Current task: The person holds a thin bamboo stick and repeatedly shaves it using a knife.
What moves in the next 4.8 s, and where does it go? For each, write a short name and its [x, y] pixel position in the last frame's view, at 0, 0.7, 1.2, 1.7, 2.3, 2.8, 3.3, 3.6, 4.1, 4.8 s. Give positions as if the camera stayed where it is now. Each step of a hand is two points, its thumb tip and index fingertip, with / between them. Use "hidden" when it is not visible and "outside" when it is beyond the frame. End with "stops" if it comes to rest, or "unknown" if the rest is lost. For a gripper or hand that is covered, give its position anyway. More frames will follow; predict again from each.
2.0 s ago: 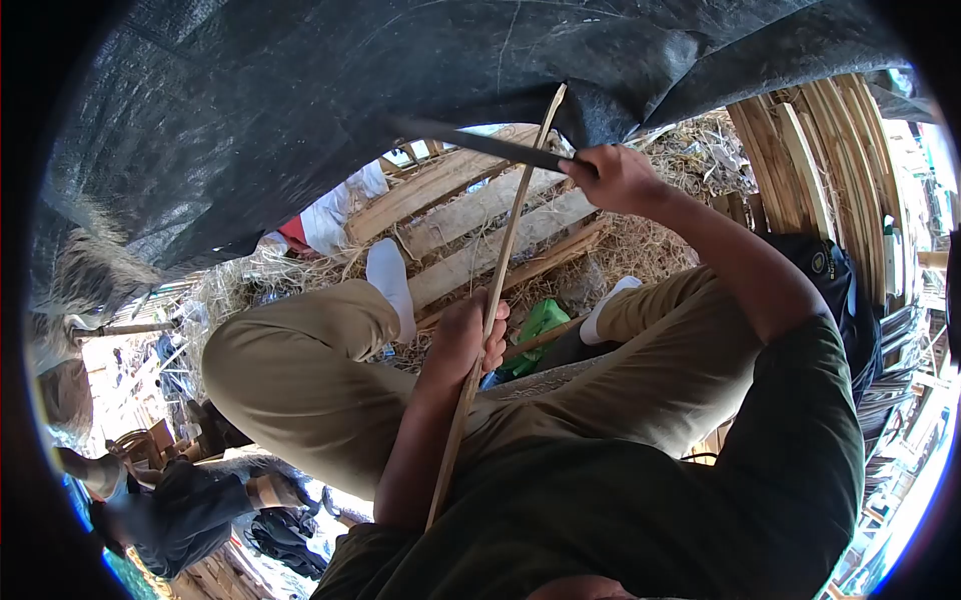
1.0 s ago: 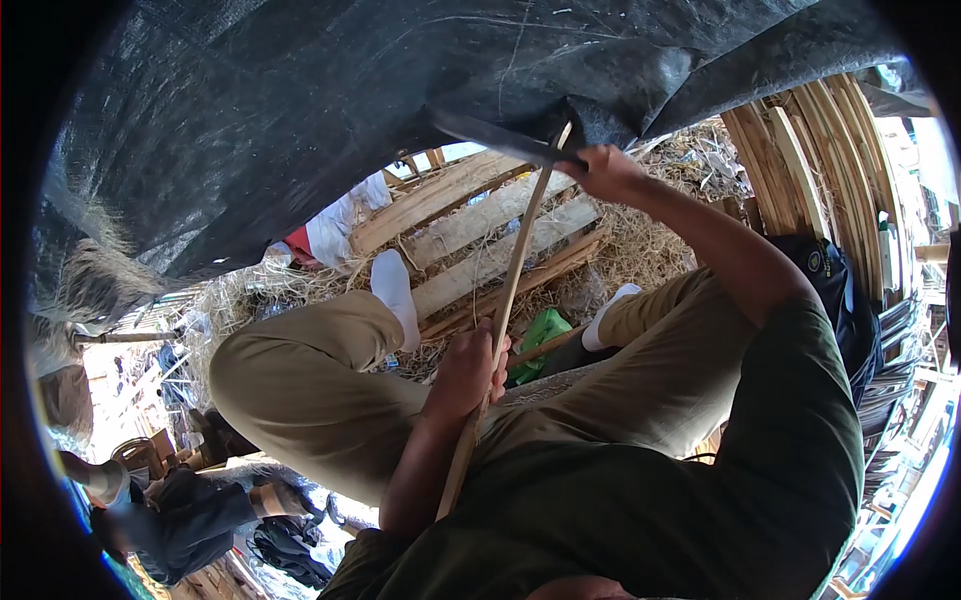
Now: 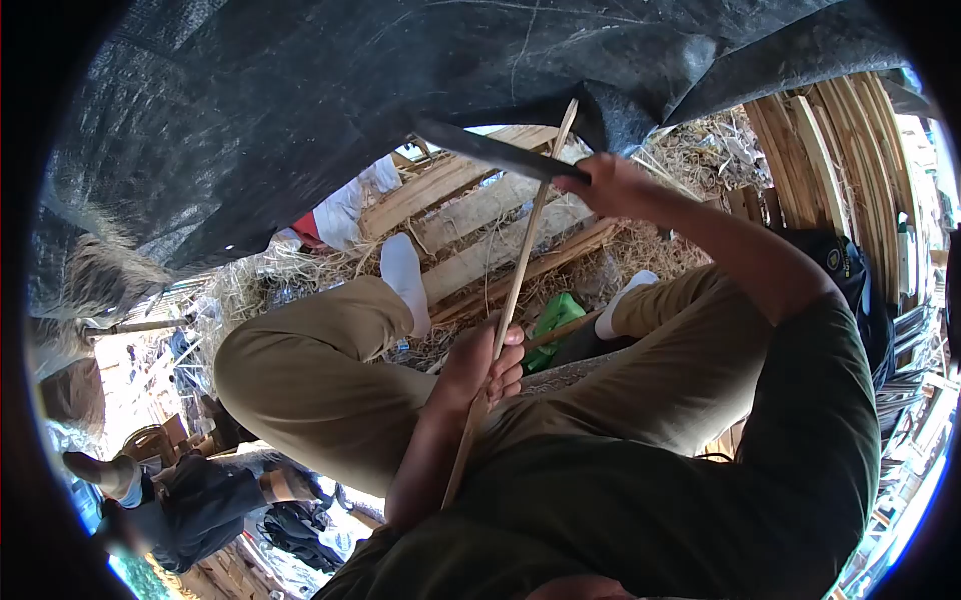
thin bamboo stick: [514, 294] [509, 301] [517, 289] [520, 270] [499, 294] [506, 294] [499, 291] [509, 292] [507, 292] [499, 290]
long dark-bladed knife: [514, 157] [508, 172] [494, 185] [494, 125] [528, 130] [511, 155] [485, 193] [525, 117] [527, 135] [465, 236]
left hand: [505, 317]/[507, 343] [500, 325]/[504, 356] [500, 312]/[508, 345] [499, 313]/[514, 344] [476, 319]/[500, 349] [487, 322]/[504, 352] [485, 317]/[498, 352] [496, 323]/[503, 355] [488, 319]/[502, 351] [485, 318]/[498, 338]
right hand: [558, 183]/[579, 186] [552, 193]/[578, 199] [542, 197]/[568, 206] [561, 156]/[585, 166] [568, 155]/[585, 160] [557, 182]/[576, 188] [534, 218]/[556, 222] [568, 143]/[583, 153] [561, 166]/[586, 171] [531, 253]/[544, 245]

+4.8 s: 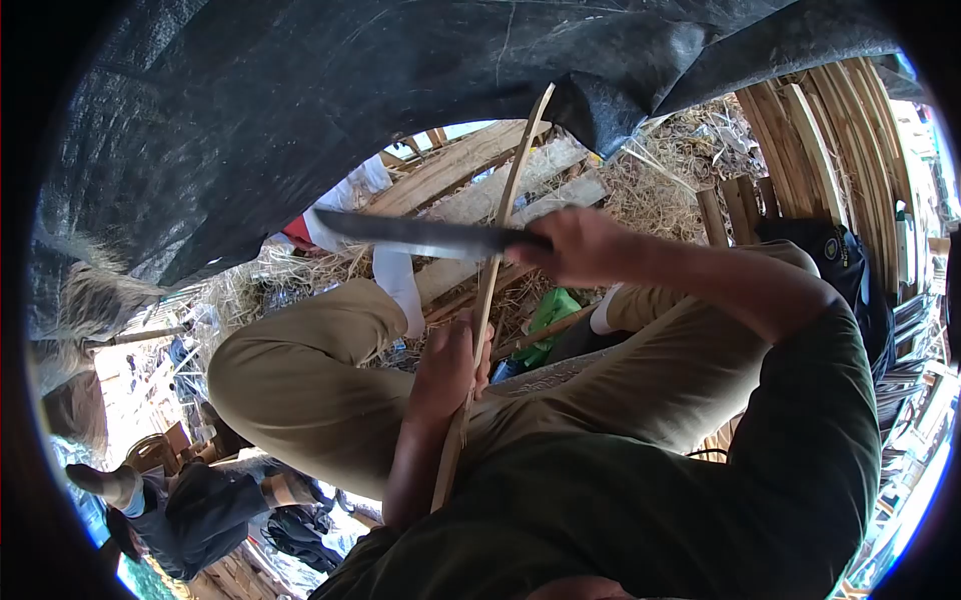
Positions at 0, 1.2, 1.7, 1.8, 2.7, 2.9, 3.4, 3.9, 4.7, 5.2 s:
thin bamboo stick: [486, 289] [494, 287] [501, 291] [493, 295] [496, 284] [499, 282] [495, 295] [493, 288] [511, 299] [500, 315]
long dark-bladed knife: [451, 235] [500, 147] [525, 148] [490, 200] [482, 189] [477, 200] [451, 244] [452, 235] [495, 192] [519, 140]
left hand: [474, 318]/[487, 338] [483, 318]/[493, 345] [493, 323]/[499, 344] [489, 321]/[494, 341] [492, 312]/[496, 333] [493, 310]/[498, 333] [492, 319]/[496, 340] [489, 312]/[494, 335] [501, 317]/[512, 341] [484, 330]/[500, 356]
right hand: [518, 251]/[532, 242] [546, 165]/[570, 172] [555, 171]/[579, 194] [534, 225]/[561, 237] [526, 208]/[549, 217] [522, 225]/[550, 233] [516, 256]/[543, 262] [512, 255]/[538, 261] [545, 223]/[570, 224] [559, 162]/[579, 166]

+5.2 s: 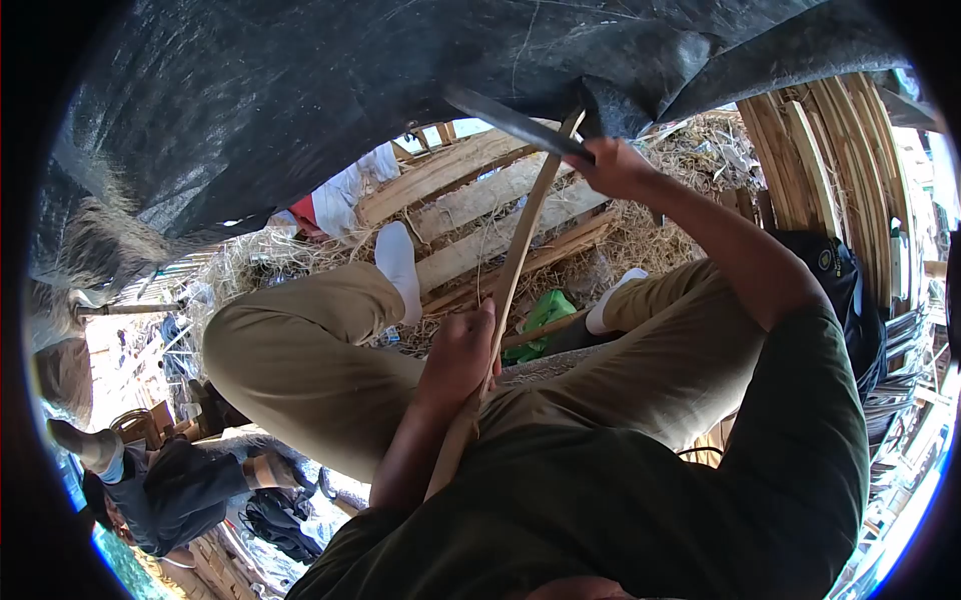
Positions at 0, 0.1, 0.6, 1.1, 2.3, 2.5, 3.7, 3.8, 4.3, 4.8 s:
thin bamboo stick: [505, 291] [493, 291] [491, 281] [499, 271] [495, 269] [499, 265] [494, 265] stops
long dark-bladed knife: [532, 132] [514, 153] [494, 164] [507, 151] [489, 169] [508, 157] [469, 196] [439, 249] [472, 191] [506, 143]
left hand: [488, 303]/[501, 332] [477, 304]/[492, 334] [473, 293]/[494, 326] [475, 293]/[499, 319] [474, 288]/[496, 320] [477, 286]/[499, 317] [476, 290]/[498, 315] [479, 297]/[501, 319] [480, 291]/[501, 318] [470, 292]/[494, 322]
right hand: [568, 155]/[586, 161] [551, 181]/[569, 192] [540, 181]/[561, 192] [540, 167]/[558, 177] [535, 187]/[558, 201] [534, 182]/[559, 204] [519, 227]/[543, 238] [505, 264]/[524, 266] [532, 211]/[551, 218] [545, 164]/[565, 175]

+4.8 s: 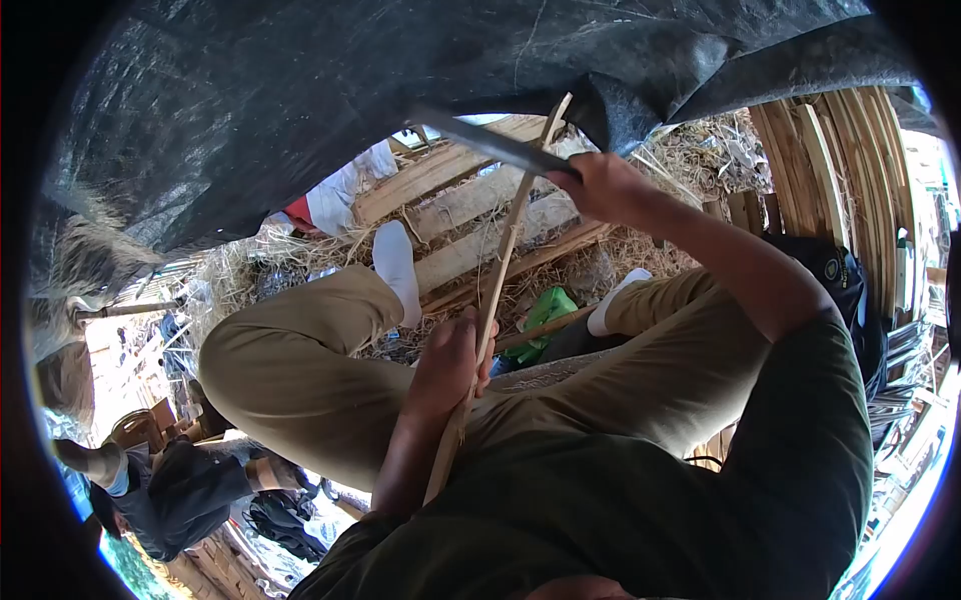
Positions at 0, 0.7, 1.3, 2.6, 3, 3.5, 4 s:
thin bamboo stick: [493, 289] [504, 289] [506, 275] [491, 283] [495, 270] stops
long dark-bladed knife: [508, 148] [475, 212] [498, 180] [457, 209] [473, 188] [489, 145] [496, 136]
left hand: [470, 311]/[495, 340] [480, 308]/[504, 336] stops
right hand: [550, 172]/[570, 183] [531, 231]/[548, 236] [550, 219]/[569, 224] [521, 234]/[541, 241] [528, 217]/[546, 230] [540, 184]/[558, 197] [554, 167]/[570, 181]

